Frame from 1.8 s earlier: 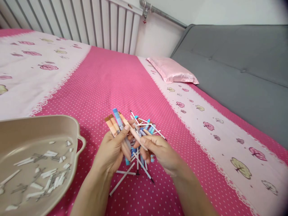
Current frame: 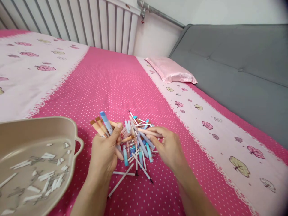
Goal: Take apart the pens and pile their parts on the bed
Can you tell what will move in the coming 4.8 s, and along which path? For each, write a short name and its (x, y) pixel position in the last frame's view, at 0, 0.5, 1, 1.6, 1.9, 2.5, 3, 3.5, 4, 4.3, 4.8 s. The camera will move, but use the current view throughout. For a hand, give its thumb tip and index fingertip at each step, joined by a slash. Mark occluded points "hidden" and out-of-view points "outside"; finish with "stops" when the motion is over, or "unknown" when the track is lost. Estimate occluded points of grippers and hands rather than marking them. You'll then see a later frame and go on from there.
blue pen: (109, 127) (124, 126) (130, 131) (133, 134) (131, 133) (135, 137) hidden hidden hidden hidden hidden
peach pen with brown tip: (104, 128) (120, 128) (117, 128) (114, 128) (114, 127) (114, 127) (125, 132) (122, 132) (130, 128) (128, 127) (131, 128)
peach pen with brown tip: (100, 131) (116, 130) (113, 130) (109, 130) (109, 130) (109, 131) (119, 133) (113, 133) stops
left hand: (127, 125)/(121, 129) (136, 128)/(136, 130) (129, 125)/(133, 120) (131, 125)/(130, 128) (130, 125)/(130, 127) (130, 124)/(128, 132) (137, 135)/(131, 142) (126, 123)/(132, 119) (129, 127)/(131, 121) (129, 126)/(129, 121) (131, 125)/(131, 123)
right hand: (149, 135)/(145, 132) (138, 142)/(137, 137) (139, 142)/(136, 150) (137, 145)/(138, 138) (139, 137)/(133, 147) (135, 145)/(139, 137) (139, 139)/(137, 132) (130, 148)/(128, 152) (139, 138)/(132, 149) (139, 136)/(132, 144) (135, 142)/(137, 137)

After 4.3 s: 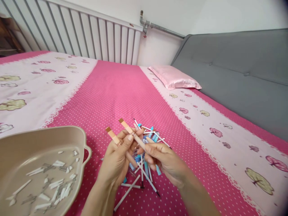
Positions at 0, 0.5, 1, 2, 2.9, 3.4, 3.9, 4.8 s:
peach pen with brown tip: (135, 136) (138, 137) (137, 137) (148, 140) (170, 136) (168, 135) (164, 135) (164, 135)
peach pen with brown tip: (118, 142) (119, 142) (119, 142) (115, 139) (124, 143) (125, 143) (137, 141) (138, 139)
left hand: (135, 135)/(135, 130) (137, 134)/(136, 131) (137, 134)/(135, 132) (133, 134)/(129, 137) (136, 141)/(134, 151) (144, 146)/(141, 132) (128, 131)/(139, 126) (139, 138)/(141, 131)
right hand: (145, 144)/(138, 153) (141, 150)/(143, 146) (144, 148)/(145, 145) (157, 144)/(158, 145) (171, 137)/(171, 141) (156, 142)/(154, 138) (145, 147)/(144, 160) (149, 146)/(144, 156)

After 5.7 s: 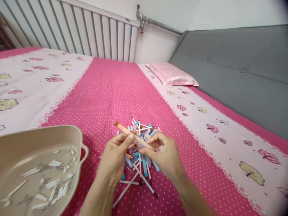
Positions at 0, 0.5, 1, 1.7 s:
peach pen with brown tip: (135, 137) (133, 135) (145, 145) (166, 140)
left hand: (137, 134)/(137, 134) (135, 133)/(136, 130) (132, 131)/(128, 136) (137, 137)/(130, 150)
right hand: (140, 150)/(148, 146) (144, 145)/(139, 146) (159, 138)/(159, 143) (155, 142)/(156, 134)

